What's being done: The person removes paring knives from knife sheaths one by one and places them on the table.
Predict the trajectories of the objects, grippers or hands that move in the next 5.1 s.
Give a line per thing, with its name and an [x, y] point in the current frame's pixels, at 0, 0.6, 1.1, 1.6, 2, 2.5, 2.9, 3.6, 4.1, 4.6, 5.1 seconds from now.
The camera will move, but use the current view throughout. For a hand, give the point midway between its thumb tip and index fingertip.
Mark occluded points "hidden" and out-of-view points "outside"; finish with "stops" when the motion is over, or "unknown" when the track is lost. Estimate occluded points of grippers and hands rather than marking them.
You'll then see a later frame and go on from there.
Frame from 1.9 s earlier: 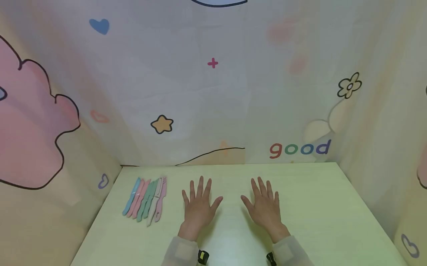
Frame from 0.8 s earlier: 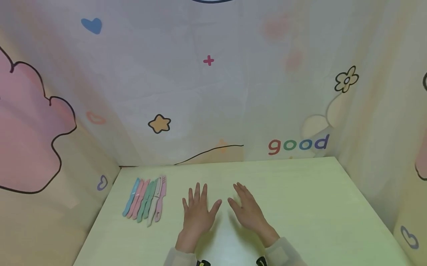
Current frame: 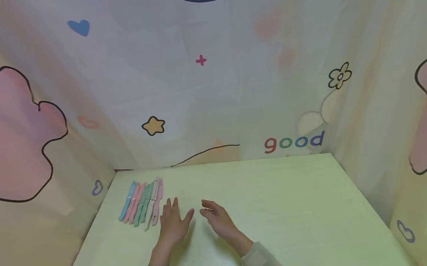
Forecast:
pink-handled paring knife: [156, 208] [156, 208] [156, 208] [158, 203] [160, 202] [160, 203] [164, 204] [173, 207] [199, 209] [220, 212] [231, 218]
pink knife sheath: [161, 189] [161, 189] [161, 189] [160, 190] [161, 190] [161, 191] [164, 191] [173, 190] [199, 185] [221, 188] [229, 194]
left hand: [187, 199] [177, 203] [173, 205] [170, 205] [169, 203] [168, 201] [171, 205] [179, 202] [203, 204] [224, 210] [231, 210]
right hand: [203, 200] [191, 202] [181, 203] [177, 201] [173, 202] [174, 202] [179, 202] [187, 202] [203, 201] [222, 203] [231, 208]

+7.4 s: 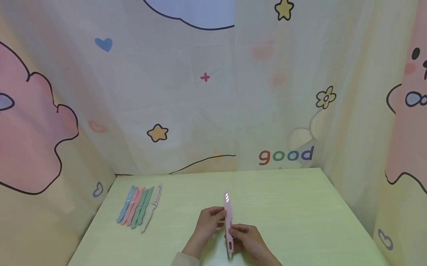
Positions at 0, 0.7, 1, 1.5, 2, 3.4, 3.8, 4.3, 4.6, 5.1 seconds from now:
right hand: [228, 222] [228, 228] [228, 227] [229, 227] [229, 227] [228, 229] stops

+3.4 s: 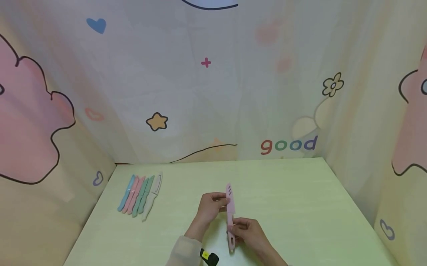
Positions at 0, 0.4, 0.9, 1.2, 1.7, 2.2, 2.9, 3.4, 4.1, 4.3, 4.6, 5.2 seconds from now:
pink knife sheath: [230, 199] [230, 198] [229, 196] [228, 195] [228, 192] [227, 191] [225, 189] [224, 188] [223, 187] stops
left hand: [230, 194] [230, 193] [228, 190] [228, 189] [227, 187] [227, 186] [224, 184] [223, 183] [222, 183] stops
right hand: [229, 219] [229, 219] [228, 219] [228, 220] [228, 221] [228, 225] [227, 227] [227, 228] stops

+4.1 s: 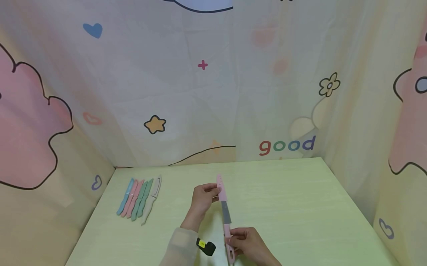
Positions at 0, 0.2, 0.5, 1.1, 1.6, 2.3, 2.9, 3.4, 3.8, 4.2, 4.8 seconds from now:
pink-handled paring knife: [228, 229] [227, 229] [227, 229] [227, 231] [226, 233] [227, 231] [230, 226] [232, 223] [234, 220] [235, 218] [237, 214]
pink knife sheath: [222, 188] [221, 188] [220, 187] [219, 188] [216, 188] [214, 190] [219, 198] [223, 202] [226, 206] [227, 209] [229, 212]
left hand: [221, 184] [221, 184] [220, 184] [218, 184] [216, 183] [214, 186] [219, 193] [224, 197] [226, 200] [227, 202] [229, 206]
right hand: [227, 231] [226, 231] [226, 232] [226, 233] [226, 235] [227, 234] [230, 228] [231, 224] [232, 221] [233, 218] [235, 214]

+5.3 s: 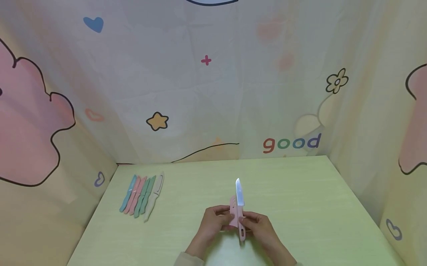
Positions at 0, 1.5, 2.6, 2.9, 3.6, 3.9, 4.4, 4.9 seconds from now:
pink-handled paring knife: [240, 210] [244, 198] stops
pink knife sheath: [234, 212] [234, 197] [237, 193] stops
left hand: [234, 207] [234, 196] [236, 191] [236, 192] [236, 194] [236, 196] [236, 197] [233, 196]
right hand: [239, 210] [244, 198] [243, 193] stops

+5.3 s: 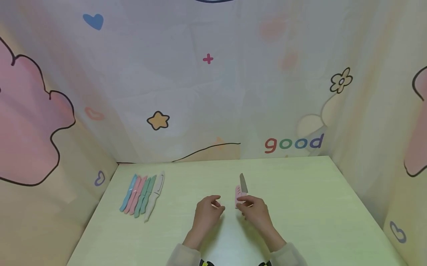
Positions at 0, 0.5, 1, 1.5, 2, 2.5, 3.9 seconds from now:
left hand: [223, 197] [201, 199] [179, 200] [165, 200] [159, 202] [159, 203] [159, 199]
right hand: [237, 197] [215, 201] [195, 202] [180, 204] [172, 202] [166, 201] [169, 200]

